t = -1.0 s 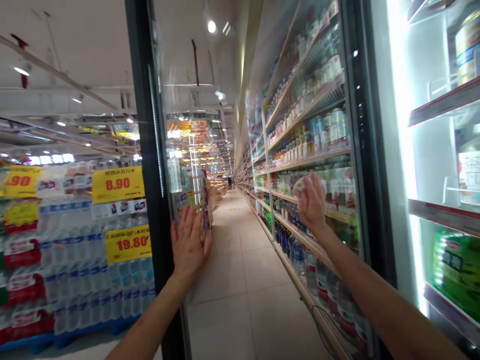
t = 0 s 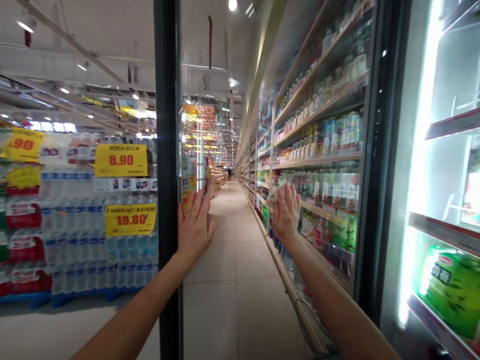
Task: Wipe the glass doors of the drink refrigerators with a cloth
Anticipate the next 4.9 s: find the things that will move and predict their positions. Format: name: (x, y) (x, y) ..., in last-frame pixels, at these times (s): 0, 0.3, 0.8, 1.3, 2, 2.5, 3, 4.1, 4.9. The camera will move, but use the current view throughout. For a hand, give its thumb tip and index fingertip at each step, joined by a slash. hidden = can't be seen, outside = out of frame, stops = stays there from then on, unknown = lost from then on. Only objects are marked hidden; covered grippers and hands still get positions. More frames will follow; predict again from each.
small white cloth: (277, 196) (299, 188) (281, 193) (253, 198) (224, 210) (264, 199) (285, 195) (328, 220) (278, 240)
left hand: (213, 217)/(210, 195) (211, 218)/(209, 197) (209, 220)/(208, 199) (204, 233)/(202, 209) (202, 223)/(196, 199) (223, 206)/(220, 184) (224, 206)/(220, 182) (223, 212)/(221, 190) (234, 243)/(236, 223)
right hand: (278, 207)/(280, 189) (293, 197)/(305, 181) (279, 201)/(286, 183) (252, 206)/(252, 188) (229, 220)/(218, 208) (267, 209)/(261, 194) (286, 204)/(284, 188) (323, 226)/(337, 214) (281, 251)/(280, 237)

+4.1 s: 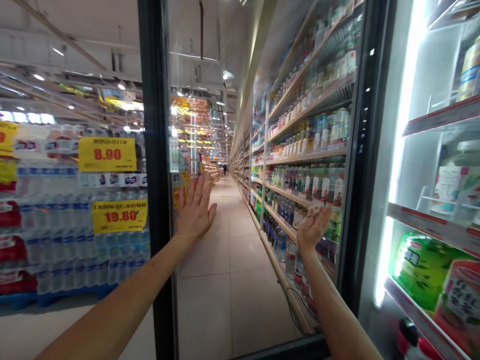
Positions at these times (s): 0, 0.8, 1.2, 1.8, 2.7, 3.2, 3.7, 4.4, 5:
small white cloth: (315, 211) (268, 232) (267, 239) (256, 250) (282, 234) (231, 243) (203, 201) (232, 225) (260, 198)
left hand: (214, 205)/(211, 184) (225, 235)/(227, 215) (226, 238)/(228, 219) (224, 240)/(227, 221) (261, 254)/(271, 242) (229, 248)/(243, 238) (208, 221)/(218, 208) (229, 235)/(243, 226) (263, 213)/(273, 205)
right hand: (310, 217)/(323, 206) (270, 242)/(270, 228) (271, 247)/(271, 234) (261, 257)/(256, 244) (285, 229)/(295, 214) (255, 239)/(257, 223) (255, 239)/(257, 222) (268, 226)/(270, 210) (292, 227)/(297, 211)

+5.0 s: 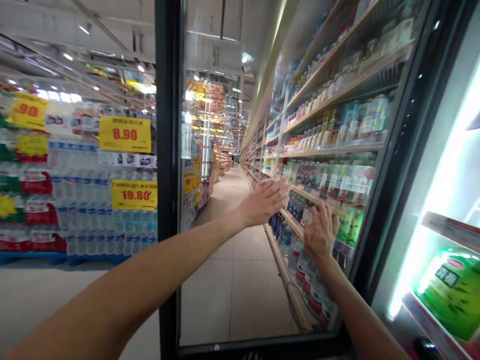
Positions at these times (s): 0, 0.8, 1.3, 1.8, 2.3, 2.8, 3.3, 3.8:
small white cloth: (275, 190) (325, 196) (326, 218) (308, 191) (264, 158) (245, 175) (234, 172) (255, 155)
left hand: (276, 207)/(287, 199) (326, 212)/(334, 206) (327, 228)/(333, 225) (308, 205)/(318, 202) (267, 177)/(281, 167) (245, 183)/(260, 176) (236, 184)/(253, 178) (259, 171)/(273, 163)
right hand: (306, 225)/(314, 208) (350, 231)/(360, 215) (353, 224)/(362, 207) (334, 213)/(342, 194) (309, 201)/(317, 182) (290, 190)/(296, 170) (287, 192)/(292, 173) (299, 192)/(305, 174)

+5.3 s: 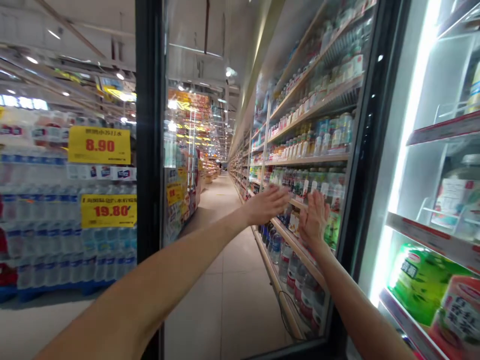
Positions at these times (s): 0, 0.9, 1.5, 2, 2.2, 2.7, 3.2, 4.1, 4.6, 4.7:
small white cloth: (278, 197) (196, 182) (200, 187) (245, 196) (292, 196) (291, 206) (279, 213) (249, 228) (253, 233) (275, 233)
left hand: (277, 207)/(289, 202) (200, 202)/(213, 188) (188, 214)/(182, 187) (198, 212)/(195, 191) (197, 213)/(194, 192) (197, 215)/(196, 194) (198, 216)/(195, 194) (196, 219)/(195, 197) (203, 247)/(204, 224) (202, 248)/(204, 225)
right hand: (303, 209)/(309, 192) (256, 215)/(256, 196) (200, 201)/(194, 184) (248, 209)/(246, 194) (287, 205)/(290, 191) (286, 217)/(286, 202) (276, 223)/(274, 209) (248, 240)/(243, 225) (253, 246)/(250, 232) (269, 243)/(271, 228)

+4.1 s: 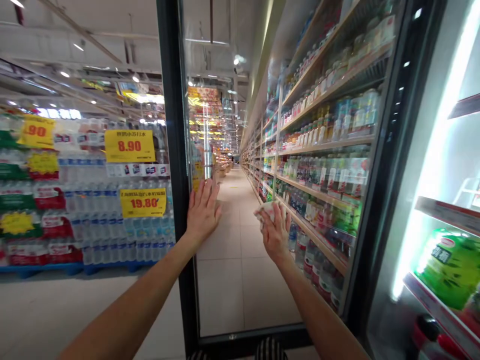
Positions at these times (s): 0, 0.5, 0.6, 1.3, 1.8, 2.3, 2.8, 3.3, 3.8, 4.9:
small white cloth: (268, 214) (272, 218) (293, 218) (298, 223) (285, 227) (264, 233) (234, 247) (216, 237) (207, 196) (244, 149)
left hand: (220, 206)/(219, 186) (228, 230)/(228, 209) (227, 231)/(228, 211) (241, 239)/(241, 220) (239, 242)/(240, 223) (224, 257)/(227, 237) (215, 262)/(215, 239) (207, 255)/(204, 233) (200, 237)/(194, 214) (227, 179)/(226, 153)
right hand: (267, 224)/(262, 211) (272, 230)/(268, 217) (287, 227)/(288, 214) (292, 234)/(293, 220) (281, 238)/(282, 223) (263, 246)/(261, 232) (240, 254)/(230, 245) (216, 247)/(207, 240) (210, 213)/(201, 202) (253, 158)/(244, 145)

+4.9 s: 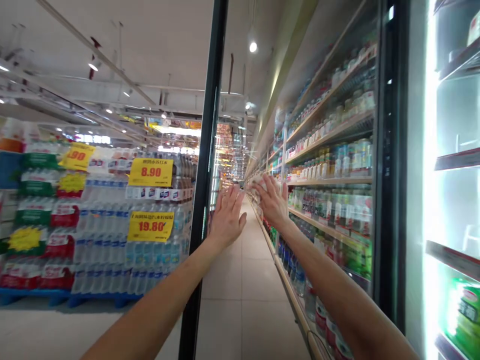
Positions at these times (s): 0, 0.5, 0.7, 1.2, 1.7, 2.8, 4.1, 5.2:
small white cloth: (259, 185) (338, 182) (321, 189) (322, 203) (314, 211) (326, 236) (292, 267) (284, 275)
left hand: (243, 212)/(245, 190) (261, 207)/(261, 188) (261, 207)/(261, 188) (261, 208)/(261, 188) (262, 208)/(260, 188) (263, 234)/(265, 215) (254, 271)/(255, 250) (219, 316)/(225, 290)
right hand: (266, 193)/(259, 182) (330, 194)/(331, 180) (321, 199)/(319, 185) (323, 215)/(320, 201) (314, 225)/(309, 212) (318, 247)/(322, 232) (292, 281)/(290, 263) (275, 292)/(276, 273)

